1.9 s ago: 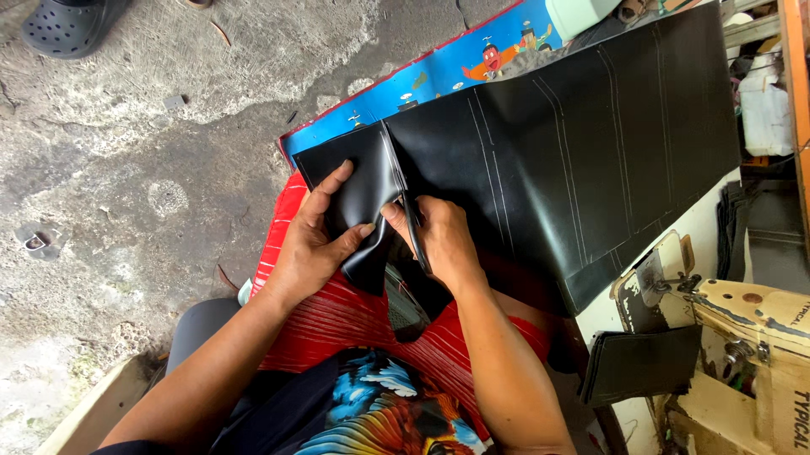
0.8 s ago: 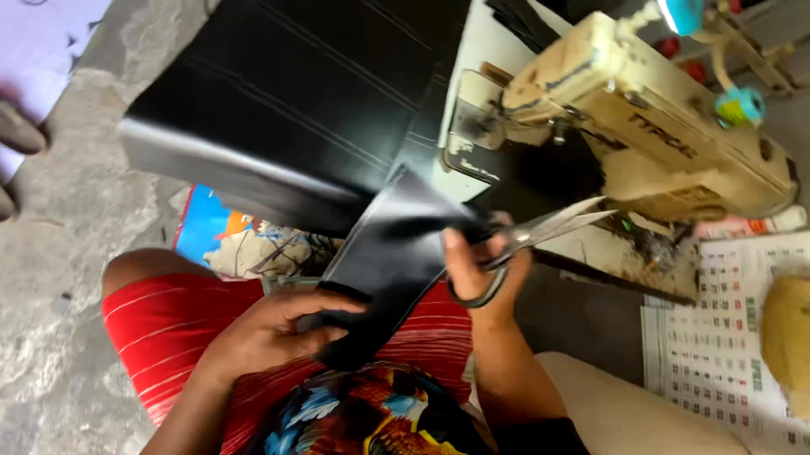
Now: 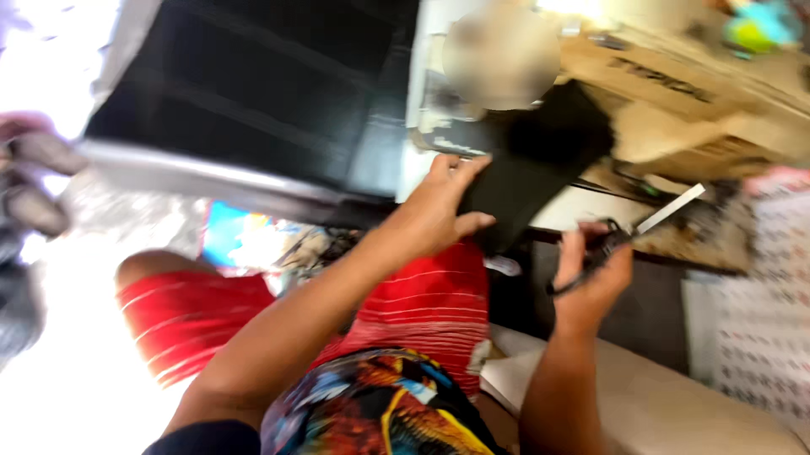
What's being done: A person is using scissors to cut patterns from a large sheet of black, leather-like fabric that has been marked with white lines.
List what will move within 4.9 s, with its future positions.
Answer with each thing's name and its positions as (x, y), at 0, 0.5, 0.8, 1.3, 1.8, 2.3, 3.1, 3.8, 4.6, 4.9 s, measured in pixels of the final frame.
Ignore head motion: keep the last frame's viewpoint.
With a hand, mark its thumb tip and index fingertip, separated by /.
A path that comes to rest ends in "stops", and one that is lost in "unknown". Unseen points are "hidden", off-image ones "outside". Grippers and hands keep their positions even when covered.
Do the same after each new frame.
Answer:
black-handled scissors: (625, 236) (415, 279) (385, 295) (356, 311) (347, 301) (329, 291) (316, 285) (307, 285) (287, 282) (280, 284)
large marked black leather sheet: (259, 88) (272, 76) (258, 62) (239, 114) (244, 156) (255, 164) (250, 162) (251, 154) (244, 156) (236, 155)
left hand: (477, 219)/(480, 164) (270, 222)/(255, 232) (274, 259)/(256, 227) (225, 334)/(214, 296) (262, 327)/(244, 299) (264, 329)/(246, 302) (261, 328)/(246, 301) (266, 326)/(257, 303) (266, 330)/(253, 301) (245, 323)/(242, 301)
right hand: (572, 227)/(584, 229) (391, 304)/(398, 294) (364, 321)/(375, 308) (348, 349)/(368, 333) (343, 332)/(353, 320) (328, 323)/(343, 313) (323, 325)/(356, 315) (307, 322)/(344, 313) (278, 315)/(316, 308) (272, 323)/(312, 319)

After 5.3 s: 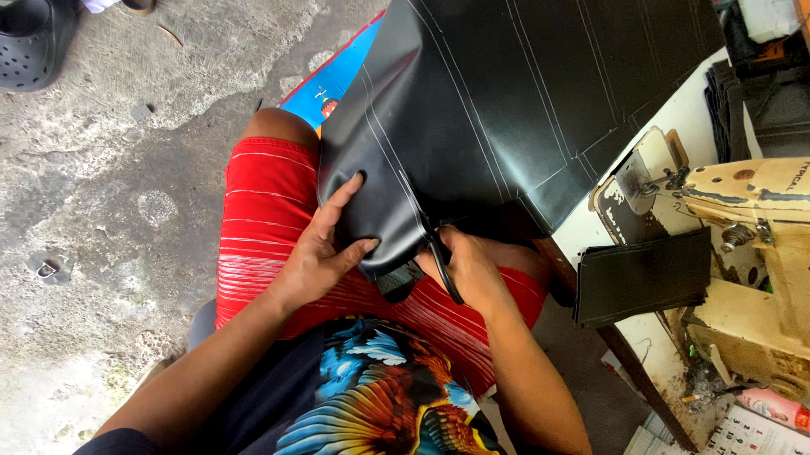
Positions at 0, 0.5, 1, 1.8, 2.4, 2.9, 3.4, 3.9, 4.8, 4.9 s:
black-handled scissors: (425, 225) (425, 224) (415, 208) (406, 194) (398, 181) (391, 169) (384, 157) (372, 139) (364, 126) (365, 126)
large marked black leather sheet: (506, 107) (512, 102) (511, 97) (510, 78) (508, 76) (505, 74) (500, 66) stops
left hand: (375, 243)/(360, 179) (362, 220)/(349, 172) (362, 218)/(336, 158) (351, 198)/(313, 135) (337, 187)/(300, 117) (326, 166)/(294, 105) (324, 163)/(290, 100) (319, 163)/(283, 97) stops
right hand: (411, 253)/(428, 259) (412, 250)/(428, 259) (401, 237)/(419, 249) (400, 230)/(415, 234) (391, 214)/(408, 217) (379, 198)/(402, 217) (371, 189)/(395, 211) (356, 176)/(382, 194) (356, 161)/(376, 175) (357, 159)/(377, 175)

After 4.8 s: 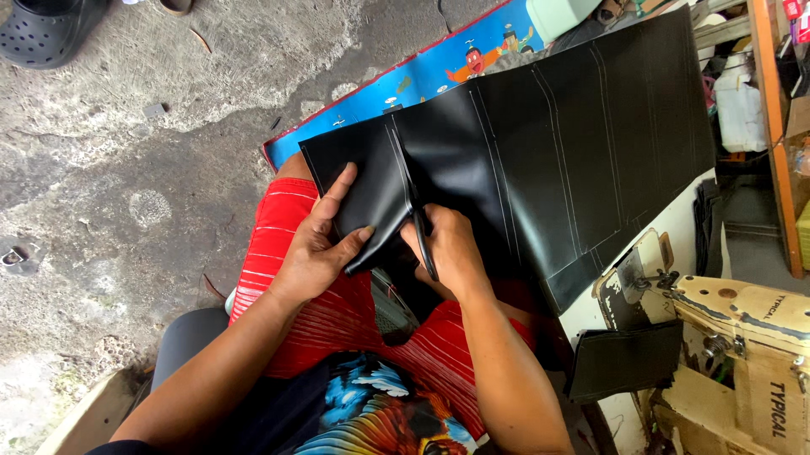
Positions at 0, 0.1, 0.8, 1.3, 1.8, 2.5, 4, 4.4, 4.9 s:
black-handled scissors: (413, 196) (413, 196) (406, 187) (497, 214) outside outside (462, 357) (457, 348) (457, 342)
large marked black leather sheet: (544, 164) (545, 165) (545, 165) (578, 186) (578, 186) (578, 186) (534, 231) (529, 236) (531, 239)
black leather cutout: (361, 190) (360, 190) (356, 186) (390, 227) (584, 359) (632, 361) stops
left hand: (369, 231)/(352, 170) (369, 231)/(351, 170) (366, 231)/(347, 169) (383, 283)/(390, 218) (538, 394)/(563, 401) (584, 377)/(596, 349) (392, 324)/(394, 293) (398, 329)/(401, 305) (399, 329)/(404, 306)
right hand: (400, 229)/(414, 241) (401, 226)/(415, 241) (399, 208)/(407, 225) (457, 236)/(454, 226) (687, 409)/(685, 422) (650, 426)/(655, 437) (448, 384)/(452, 376) (442, 374)/(448, 367) (442, 374)/(450, 369)

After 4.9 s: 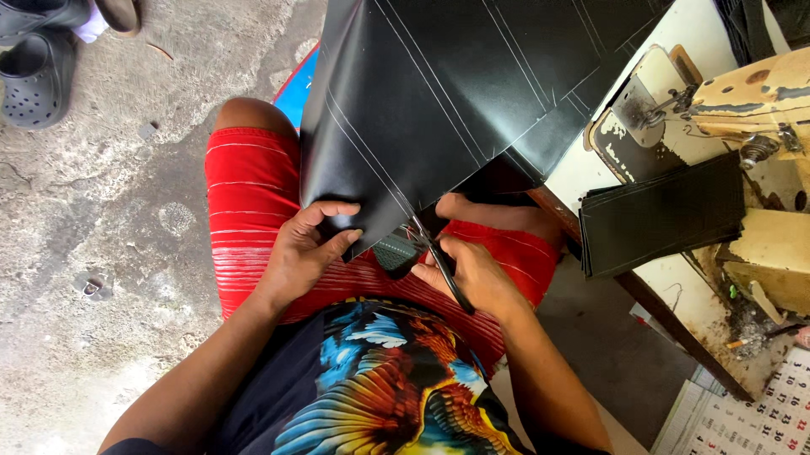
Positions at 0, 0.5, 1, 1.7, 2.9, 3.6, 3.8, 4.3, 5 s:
black-handled scissors: (425, 236) (424, 233) (424, 232) (415, 222) (401, 210) (397, 206) (395, 203) (387, 198) (384, 195)
large marked black leather sheet: (456, 88) (458, 86) (456, 83) (456, 72) (452, 54) (448, 49) (444, 40) (443, 41) (445, 29)
left hand: (356, 237)/(354, 213) (357, 235)/(355, 211) (354, 237)/(356, 214) (353, 237)/(356, 211) (350, 233)/(349, 197) (342, 223)/(335, 180) (341, 224)/(334, 182) (330, 212)/(311, 161) (317, 201)/(295, 156)
right hand: (412, 270)/(429, 266) (414, 270)/(441, 277) (417, 269)/(447, 283) (397, 258)/(430, 269) (377, 236)/(405, 249) (377, 234)/(403, 241) (384, 233)/(407, 241) (370, 231)/(394, 236) (370, 237)/(390, 226)

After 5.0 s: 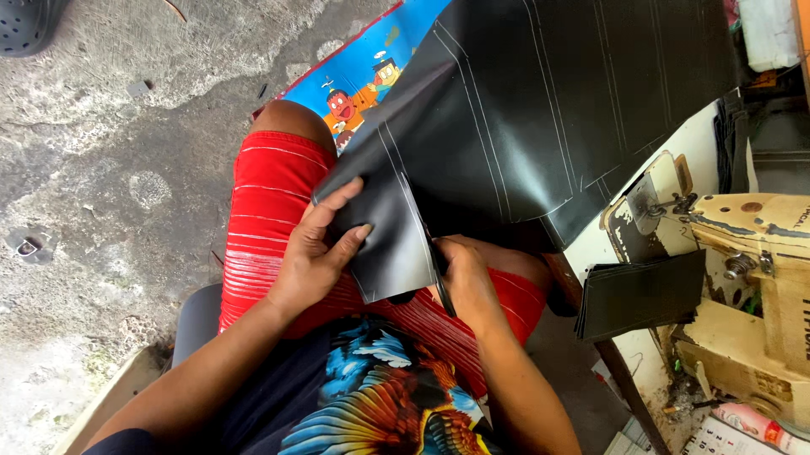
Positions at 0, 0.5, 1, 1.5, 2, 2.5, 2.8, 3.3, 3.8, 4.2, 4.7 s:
black-handled scissors: (425, 235) (418, 231) (413, 223) (411, 216) (405, 204) (393, 186) (392, 183) (380, 169) (377, 164) (371, 156) (362, 140)
large marked black leather sheet: (538, 114) (534, 115) (536, 108) (533, 103) (530, 96) (521, 93) stops
left hand: (367, 232)/(356, 185) (362, 233)/(340, 166) (360, 232)/(338, 166) (351, 217)/(326, 151) (339, 200)/(319, 147) (329, 189)/(304, 118) (321, 177)/(302, 119) (323, 178)/(297, 112) stops
right hand: (406, 274)/(422, 265) (392, 290)/(414, 262) (393, 264)/(411, 250) (400, 249)/(409, 240) (396, 246)/(405, 243) (377, 218)/(394, 227) (380, 218)/(398, 236) (366, 208)/(389, 220) (362, 203)/(386, 220) (356, 185)/(383, 205) (344, 173)/(376, 191)

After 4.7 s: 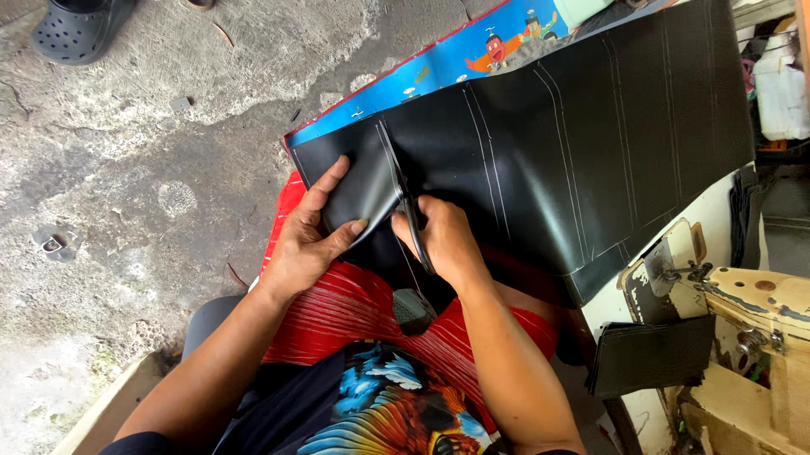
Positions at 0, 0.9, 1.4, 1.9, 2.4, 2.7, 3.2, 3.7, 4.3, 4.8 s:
black-handled scissors: (402, 190) (401, 177) (644, 375) (807, 451) (686, 449) (571, 379) (497, 359) (484, 348) (480, 328) (481, 326)
large marked black leather sheet: (551, 164) (587, 172) (613, 192) (613, 192) (613, 192) (571, 190) (582, 218) (574, 238) (566, 236) (568, 233)
black leather cutout: (352, 187) (350, 187) (523, 317) (679, 378) (661, 362) stops
left hand: (363, 226)/(344, 163) (358, 231)/(342, 167) (501, 355)/(537, 268) (648, 382)/(693, 336) (632, 380)/(650, 354) (485, 246)/(472, 237) (458, 300)/(467, 259) (426, 308)/(429, 273) (428, 306)/(432, 272) (425, 308)/(431, 279)
right hand: (383, 218)/(409, 236) (396, 210)/(411, 228) (592, 345)/(601, 346) (767, 416)/(776, 438) (650, 419)/(644, 425) (536, 382)/(545, 388) (480, 386)/(491, 378) (468, 376)/(476, 369) (462, 354)/(474, 356) (463, 354)/(483, 368)

